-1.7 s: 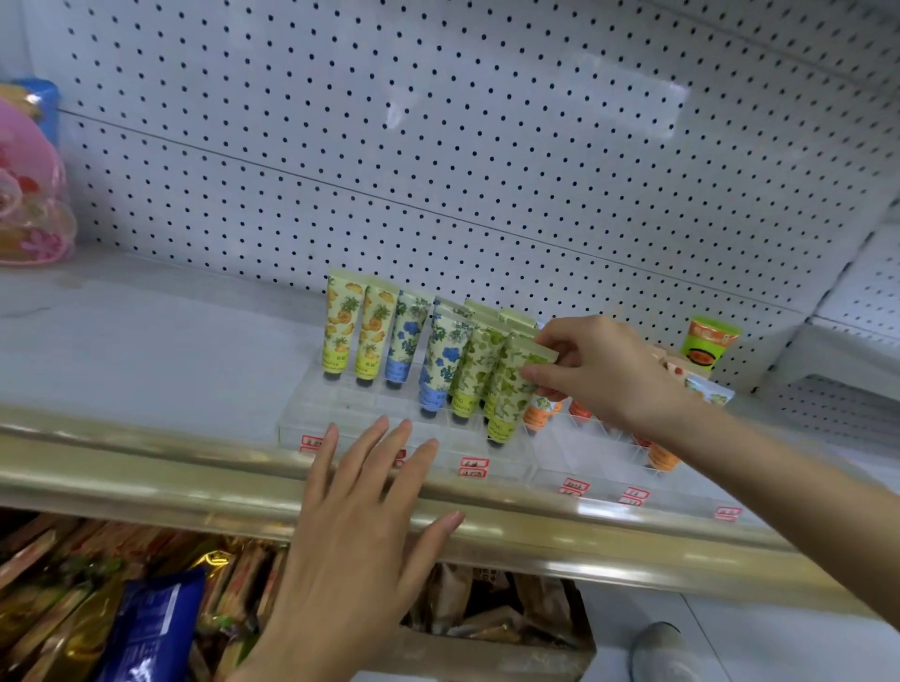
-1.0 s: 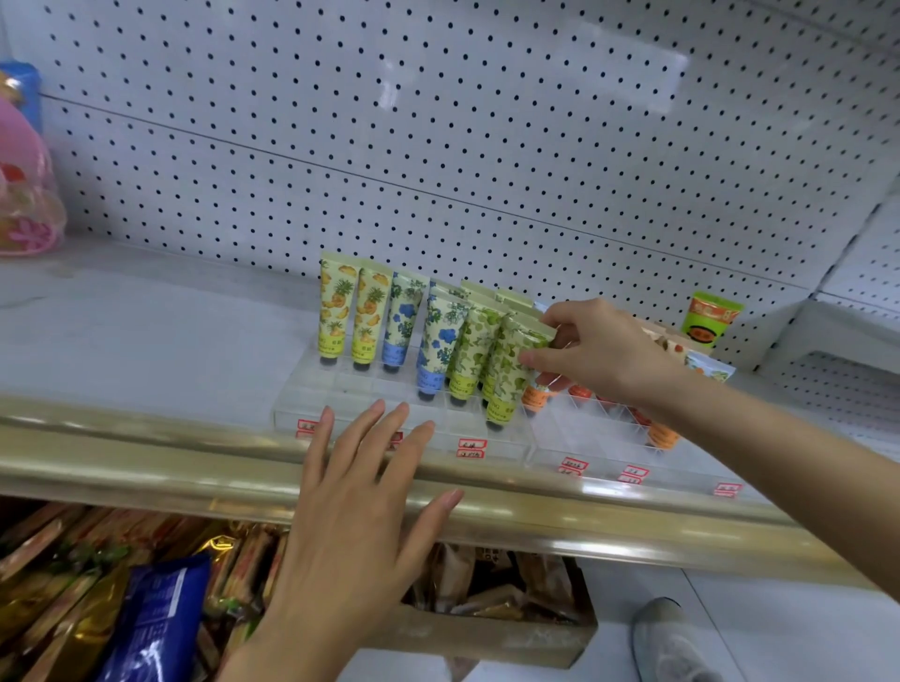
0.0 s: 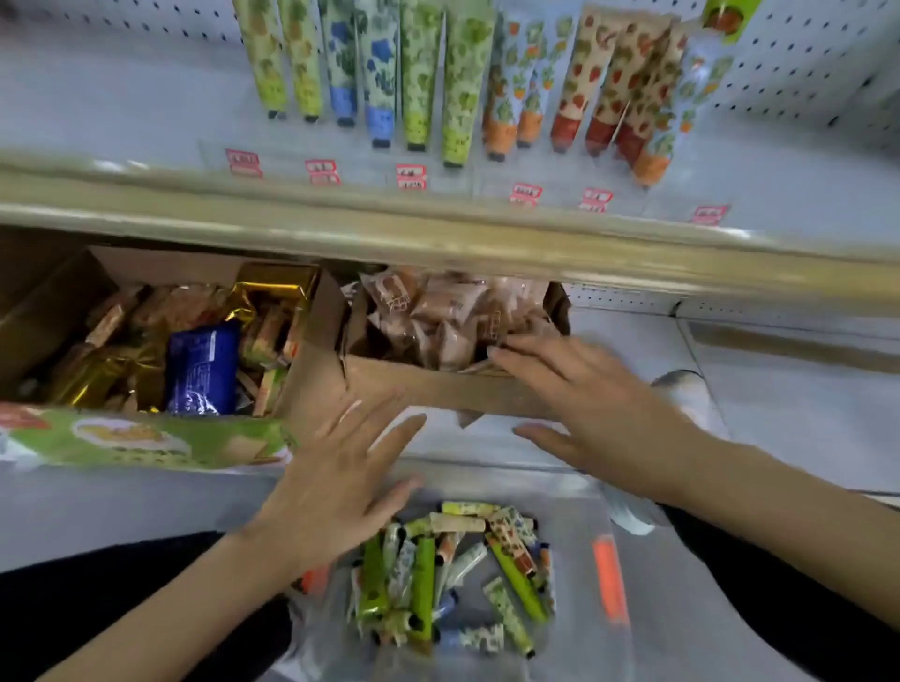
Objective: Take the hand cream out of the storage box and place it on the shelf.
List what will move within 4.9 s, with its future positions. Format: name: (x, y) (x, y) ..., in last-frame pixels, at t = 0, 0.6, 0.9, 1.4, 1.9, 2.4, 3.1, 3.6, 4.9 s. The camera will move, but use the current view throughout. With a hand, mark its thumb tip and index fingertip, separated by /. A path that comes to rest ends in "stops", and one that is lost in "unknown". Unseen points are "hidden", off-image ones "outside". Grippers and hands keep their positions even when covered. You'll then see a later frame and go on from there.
large bright green tube: (423, 585) (423, 585) (423, 585) (417, 590) (415, 584) (428, 594) (483, 549) (513, 545) (507, 474)
blue floral hand cream tube: hidden hidden hidden hidden hidden hidden (501, 490) (532, 468) (556, 392)
yellow pineapple hand cream tube: hidden hidden hidden hidden hidden hidden (445, 565) (469, 542) (474, 432)
blue floral hand cream tube: hidden hidden hidden hidden hidden hidden hidden (449, 630) (453, 470)
left hand: (423, 473)/(418, 423) (362, 559)/(339, 510) (356, 556)/(330, 511) (356, 553)/(327, 510) (352, 555)/(327, 511) (351, 554)/(326, 510) (452, 520)/(454, 516) (474, 512)/(532, 551) (476, 456)/(498, 441)
right hand: (516, 438)/(500, 360) (465, 614)/(486, 614) (428, 602)/(455, 609) (399, 571)/(404, 585) (401, 572)/(403, 576) (410, 569)/(411, 590) (463, 509)/(450, 519) (498, 491)/(464, 498) (511, 416)/(474, 406)

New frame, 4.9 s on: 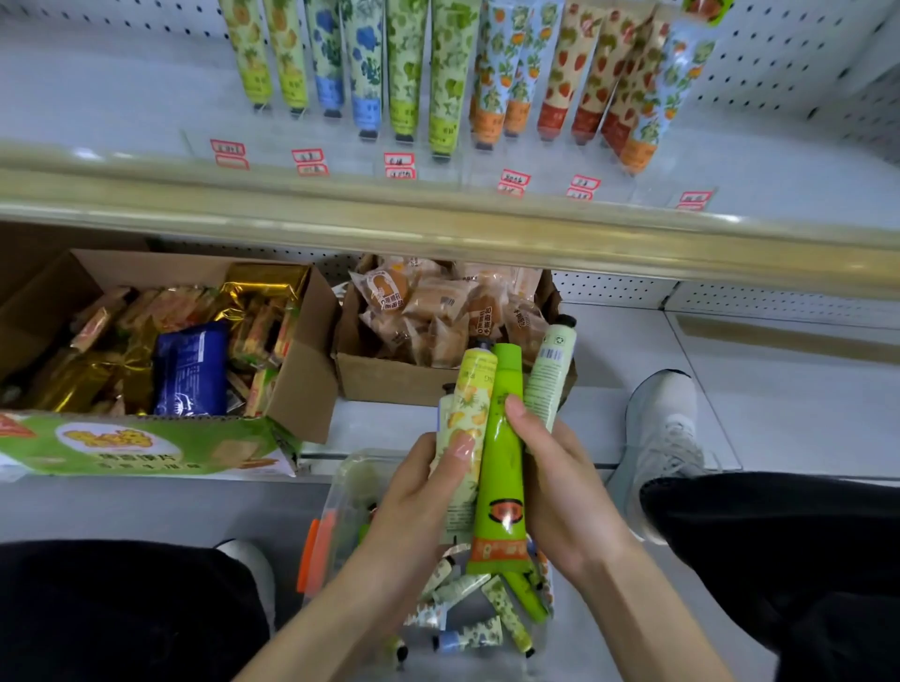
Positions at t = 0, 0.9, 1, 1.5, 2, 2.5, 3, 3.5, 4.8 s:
large bright green tube: (502, 458) (490, 412) (481, 408) (417, 246) (178, 128) (177, 130) (192, 150) (193, 144) (528, 97)
blue floral hand cream tube: (548, 377) (540, 331) (544, 318) (560, 168) outside (296, 5) (323, 55) (308, 46) (318, 46)
yellow pineapple hand cream tube: (468, 419) (456, 365) (448, 357) (348, 191) (72, 78) (81, 86) (104, 111) (103, 102) (405, 137)
blue floral hand cream tube: (449, 457) (407, 378) (401, 367) (370, 309) hidden hidden hidden hidden (443, 218)
left hand: (471, 441)/(492, 428) (506, 401)/(512, 375) (495, 398)/(501, 382) (410, 225)/(430, 210) (133, 90)/(185, 93) (133, 100)/(181, 95) (146, 115)/(194, 116) (146, 108)/(194, 106) (459, 153)/(473, 134)
right hand: (505, 402)/(468, 395) (513, 352)/(481, 341) (517, 345)/(496, 350) (594, 129)/(556, 189) outside outside (302, 13)/outside outside (603, 119)/(601, 142)

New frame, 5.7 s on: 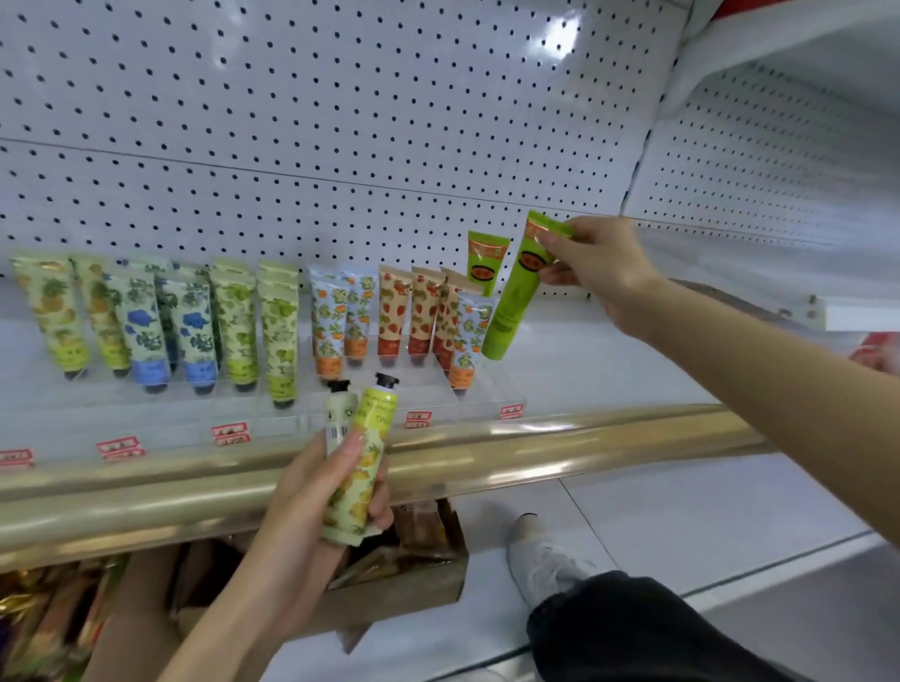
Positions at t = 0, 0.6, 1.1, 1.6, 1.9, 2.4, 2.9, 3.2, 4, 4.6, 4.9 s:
large bright green tube: (522, 285) (501, 285) (495, 289) (493, 296) (494, 295) (487, 282) stops
yellow pineapple hand cream tube: (361, 460) (361, 460) (373, 460) (374, 461) (373, 459) (380, 469) (270, 489) (185, 473) outside (25, 324) (10, 327)
blue floral hand cream tube: (339, 429) (333, 429) (333, 439) (331, 446) (330, 444) (332, 457) (209, 515) (91, 523) outside outside outside
left hand: (372, 447)/(383, 435) (377, 432)/(386, 430) (371, 436)/(388, 424) (369, 446)/(388, 422) (378, 430)/(387, 419) (374, 454)/(390, 428) (251, 486)/(274, 440) (142, 488)/(182, 435) outside outside outside
right hand: (538, 231)/(540, 247) (509, 235)/(510, 250) (501, 238)/(507, 251) (495, 255)/(501, 265) (498, 255)/(509, 258) (524, 242)/(533, 231) (310, 520)/(332, 514) (191, 530)/(172, 535) outside (11, 284)/(63, 262) outside/(24, 266)

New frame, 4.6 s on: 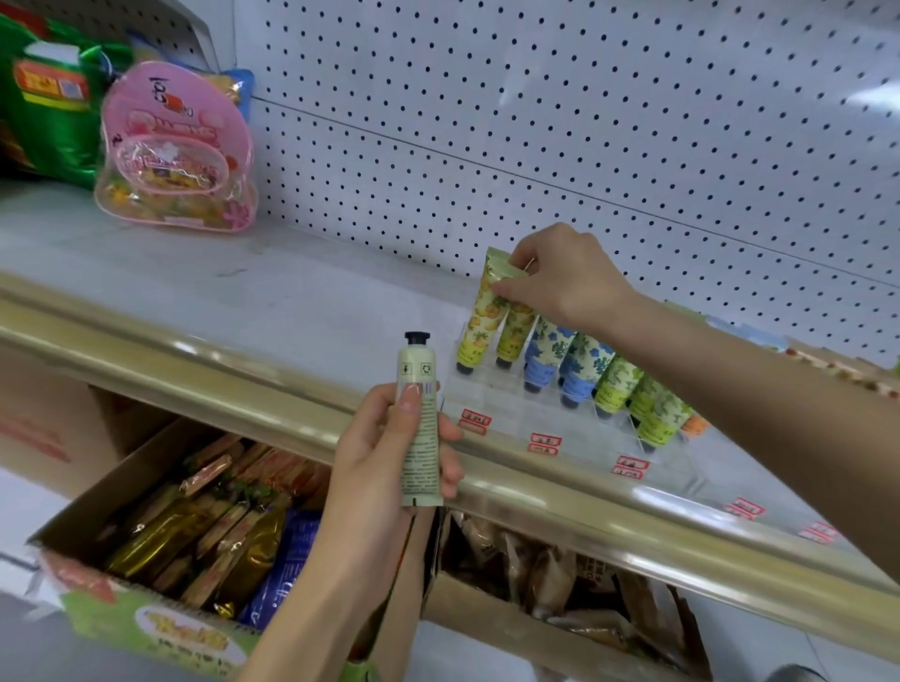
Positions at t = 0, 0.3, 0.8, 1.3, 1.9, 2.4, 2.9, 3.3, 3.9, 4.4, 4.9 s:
blue floral hand cream tube: (419, 422) (424, 422) (486, 449) (656, 524) (616, 487) (663, 365) (607, 360) (604, 367) (647, 411) hidden hidden
left hand: (418, 394)/(438, 393) (411, 391)/(447, 387) (505, 443)/(505, 424) (683, 563)/(645, 510) (668, 522)/(626, 485) (575, 479)/(556, 431) (588, 508)/(548, 431) (586, 510)/(546, 429) (625, 618)/(586, 501) outside outside
right hand: (498, 279)/(520, 267) (490, 273)/(504, 266) (503, 363)/(510, 368) (668, 448)/(665, 467) (657, 520)/(640, 513) (701, 337)/(693, 343) (624, 327)/(630, 333) (623, 329)/(631, 328) (713, 490)/(694, 437) outside outside

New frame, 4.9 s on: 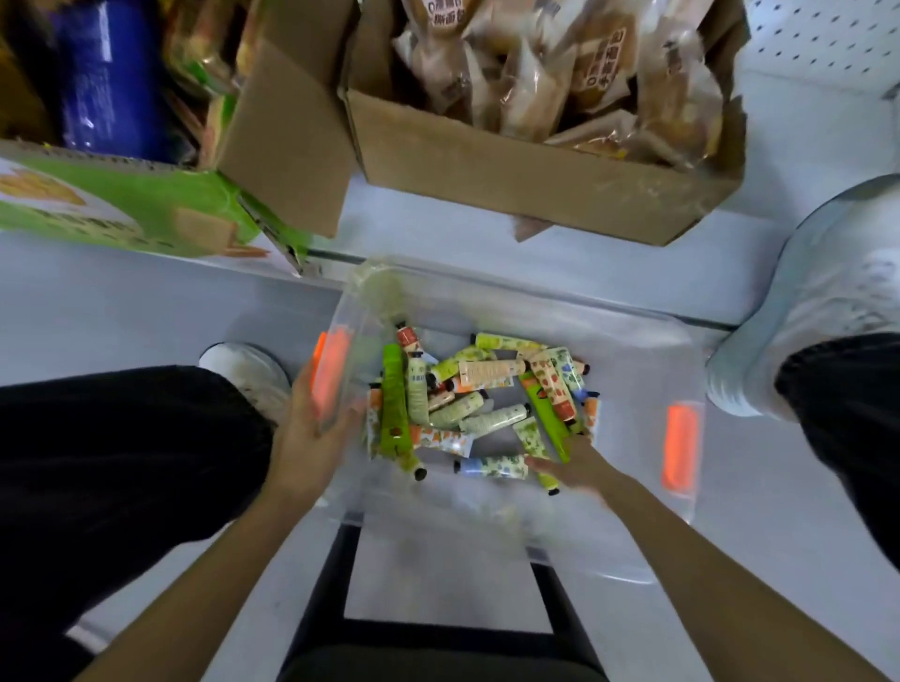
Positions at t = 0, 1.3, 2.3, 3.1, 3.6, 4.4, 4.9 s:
green leaf-patterned hand cream tube: (536, 450) (467, 465) (480, 409) (448, 426) (539, 406) (694, 118) hidden
blue floral hand cream tube: (492, 465) (445, 467) (464, 419) (446, 438) (517, 395) outside hidden
light blue orange-print hand cream tube: (440, 440) (440, 440) (440, 440) (435, 455) (478, 398) (347, 86) hidden
left hand: (372, 398)/(332, 347) (361, 396)/(327, 368) (357, 390)/(326, 373) (352, 392)/(326, 365) (433, 338)/(408, 326) outside unknown
right hand: (521, 455)/(548, 463) (451, 477)/(463, 463) (470, 442)/(487, 403) (439, 466)/(461, 445) (481, 441)/(485, 415) (514, 167)/(493, 197) unknown

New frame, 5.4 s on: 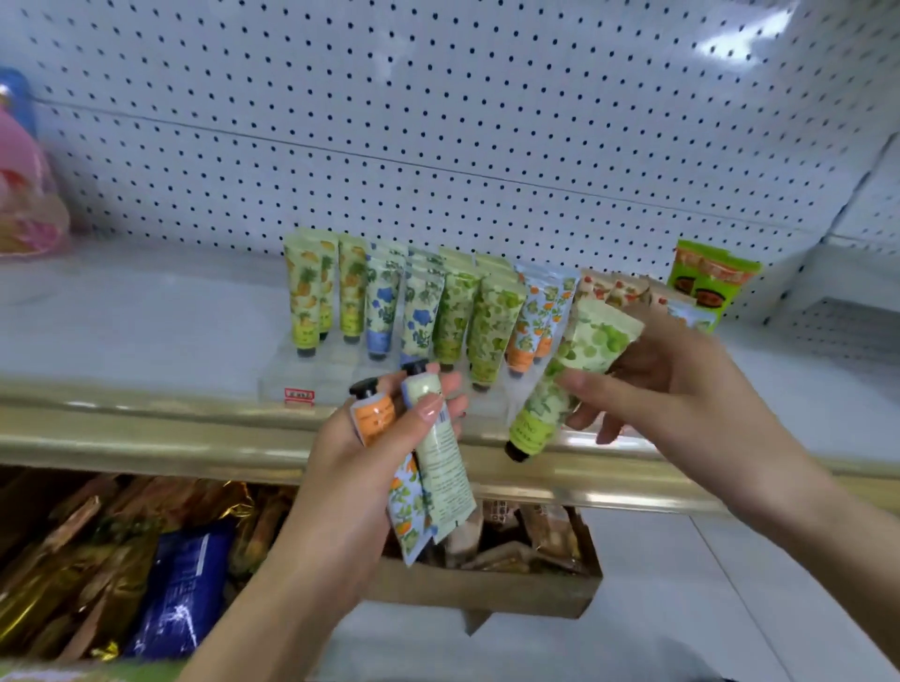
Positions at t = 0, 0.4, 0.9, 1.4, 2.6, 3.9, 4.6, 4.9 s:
green leaf-patterned hand cream tube: (571, 377) (504, 286) (461, 319) (461, 326) (437, 338) stops
blue floral hand cream tube: (437, 453) (387, 421) (375, 427) (361, 427) (358, 413) (369, 310) (365, 322) (347, 316)
light blue orange-print hand cream tube: (395, 475) (345, 451) (336, 455) (321, 455) (325, 462) (214, 481) (232, 461) (238, 434)
left hand: (438, 403)/(451, 366) (377, 374)/(392, 340) (364, 376)/(377, 344) (344, 378)/(361, 344) (321, 376)/(345, 355) (226, 393)/(256, 373) (159, 346)/(249, 348) (155, 334)/(240, 336)
right hand: (560, 377)/(562, 340) (501, 268)/(517, 266) (455, 282)/(476, 271) (452, 289)/(484, 274) (357, 457)/(364, 395) (369, 279)/(396, 262) (360, 291)/(391, 280) (345, 239)/(350, 211)

